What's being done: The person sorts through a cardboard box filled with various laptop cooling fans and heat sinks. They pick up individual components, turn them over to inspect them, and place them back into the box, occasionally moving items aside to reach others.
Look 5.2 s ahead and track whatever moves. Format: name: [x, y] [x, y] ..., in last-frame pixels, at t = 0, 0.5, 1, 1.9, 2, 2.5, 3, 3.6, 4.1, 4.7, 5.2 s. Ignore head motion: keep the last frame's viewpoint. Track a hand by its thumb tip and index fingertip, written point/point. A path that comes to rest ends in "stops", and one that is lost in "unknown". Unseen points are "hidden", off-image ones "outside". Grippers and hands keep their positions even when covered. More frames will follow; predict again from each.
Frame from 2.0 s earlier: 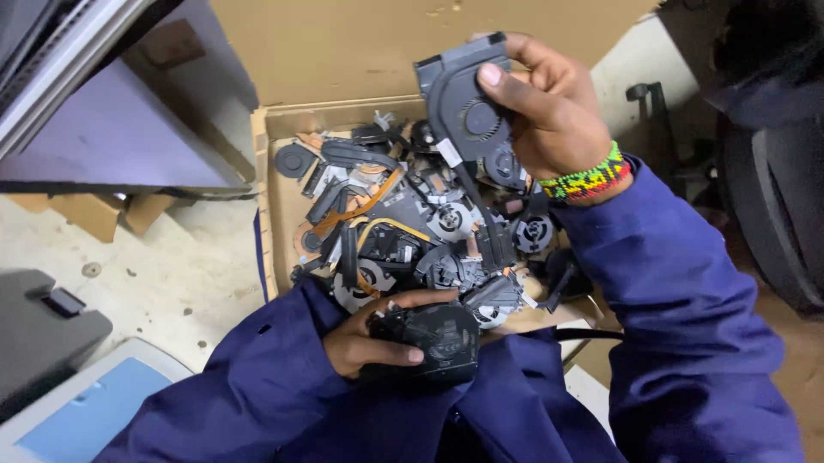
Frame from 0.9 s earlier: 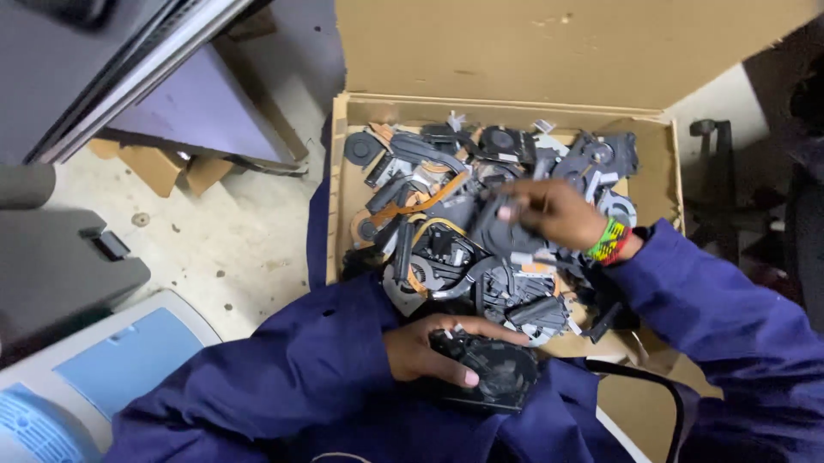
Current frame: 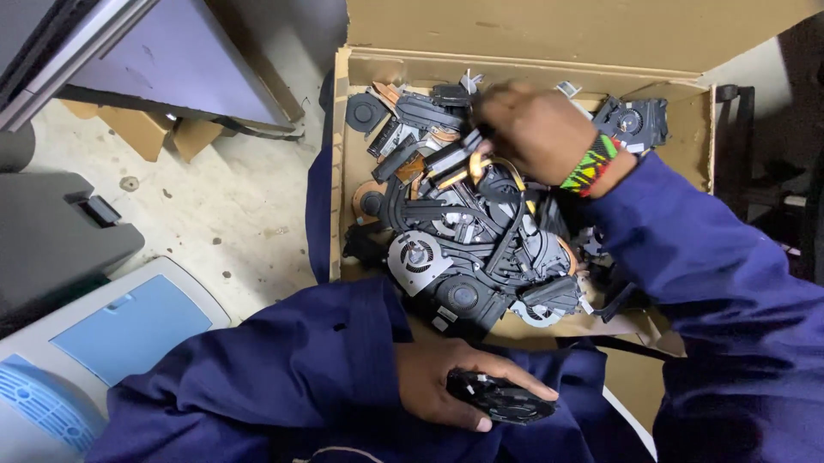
stack of black laptop fans: [502, 396] [506, 401] [504, 408] [506, 420] stops
black fan with straight black heat pipe: [465, 301] [465, 301] [465, 301] [569, 200] [572, 181] [571, 141] stops
rounded silver metal fan: [417, 260] [411, 266] [466, 142] [450, 139] stops
squarish black fan with shiny hub: hidden hidden hidden [460, 289] [460, 289] [453, 290] [525, 229] [568, 109] stops
copper and black fan with twin heat pipes: hidden hidden hidden hidden hidden hidden [467, 292] [449, 287] [464, 234] [534, 172] [535, 168]
left hand: [490, 429]/[546, 394] [494, 434]/[550, 393] [495, 442]/[547, 400] [496, 441]/[551, 420] [500, 441]/[550, 418] [502, 445]/[552, 422] [498, 450]/[553, 423] [498, 451]/[551, 421] stops
right hand: [474, 143]/[464, 128] [427, 284]/[401, 235] [483, 233]/[441, 183] [583, 177]/[576, 155] [588, 163]/[581, 133] [476, 322]/[446, 266] [525, 259]/[519, 250] [469, 323]/[435, 273] [492, 238]/[469, 224] [574, 170]/[543, 176] [580, 170]/[545, 161]

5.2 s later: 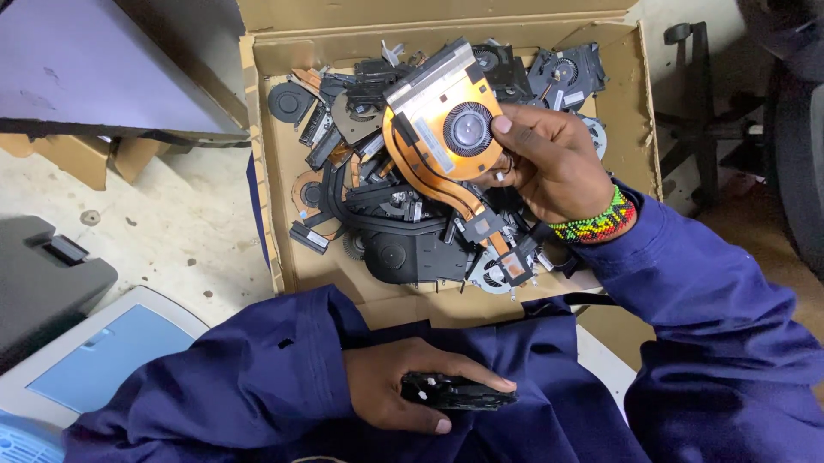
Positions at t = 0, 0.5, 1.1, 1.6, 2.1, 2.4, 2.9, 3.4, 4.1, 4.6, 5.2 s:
stack of black laptop fans: [458, 392] [459, 392] [458, 392] [456, 389] [456, 389] [458, 385] [456, 382] [452, 387] [396, 336] [441, 310] [445, 323]
copper and black fan with twin heat pipes: [453, 131] [461, 124] [424, 213] [413, 220] [409, 223] [419, 110] [403, 83] stops
dark grey fan with wide flat outlet: [409, 253] [409, 253] [409, 253] [409, 253] [409, 253] [409, 253] [395, 251] [399, 253] [439, 301] [490, 167] [479, 119]
left hand: [451, 428]/[505, 384] [451, 428]/[504, 385] [451, 426]/[504, 383] [451, 424]/[503, 381] [447, 425]/[502, 382] [454, 409]/[503, 380] [453, 403]/[500, 379] [449, 409]/[500, 383] [398, 274]/[450, 255] [442, 324]/[453, 250] [453, 301]/[463, 277]
right hand: [497, 126]/[466, 122] [498, 131]/[477, 119] [452, 238]/[447, 226] [435, 264]/[420, 248] [468, 205]/[465, 173] [490, 137]/[497, 107] [432, 260]/[416, 251] [432, 273]/[428, 264] [492, 350]/[473, 326] [531, 248]/[504, 222] [444, 284]/[415, 278]

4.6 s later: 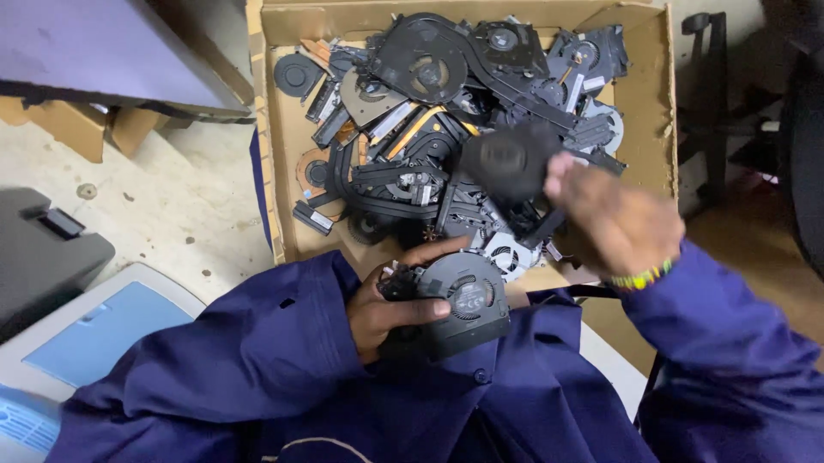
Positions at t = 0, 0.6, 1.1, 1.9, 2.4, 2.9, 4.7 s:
stack of black laptop fans: [451, 306] [454, 319] [448, 306] [459, 358] [442, 304] [357, 222] [187, 272]
dark grey fan with wide flat outlet: [510, 161] [498, 109] stops
round black fan with copper mark: [425, 233] [418, 239] [422, 231] [498, 187] [561, 91] [569, 61] [569, 61]
left hand: [452, 321]/[465, 244] [464, 298]/[473, 272] [418, 268]/[458, 250] [437, 341]/[499, 315] [411, 287]/[447, 244] [303, 188]/[329, 151] [154, 278]/[130, 183]
right hand: [546, 245]/[519, 218] [451, 278]/[423, 271] [455, 285]/[431, 269] [550, 200]/[540, 169] [578, 169]/[577, 134] [496, 286]/[477, 246] [782, 13]/[771, 12]

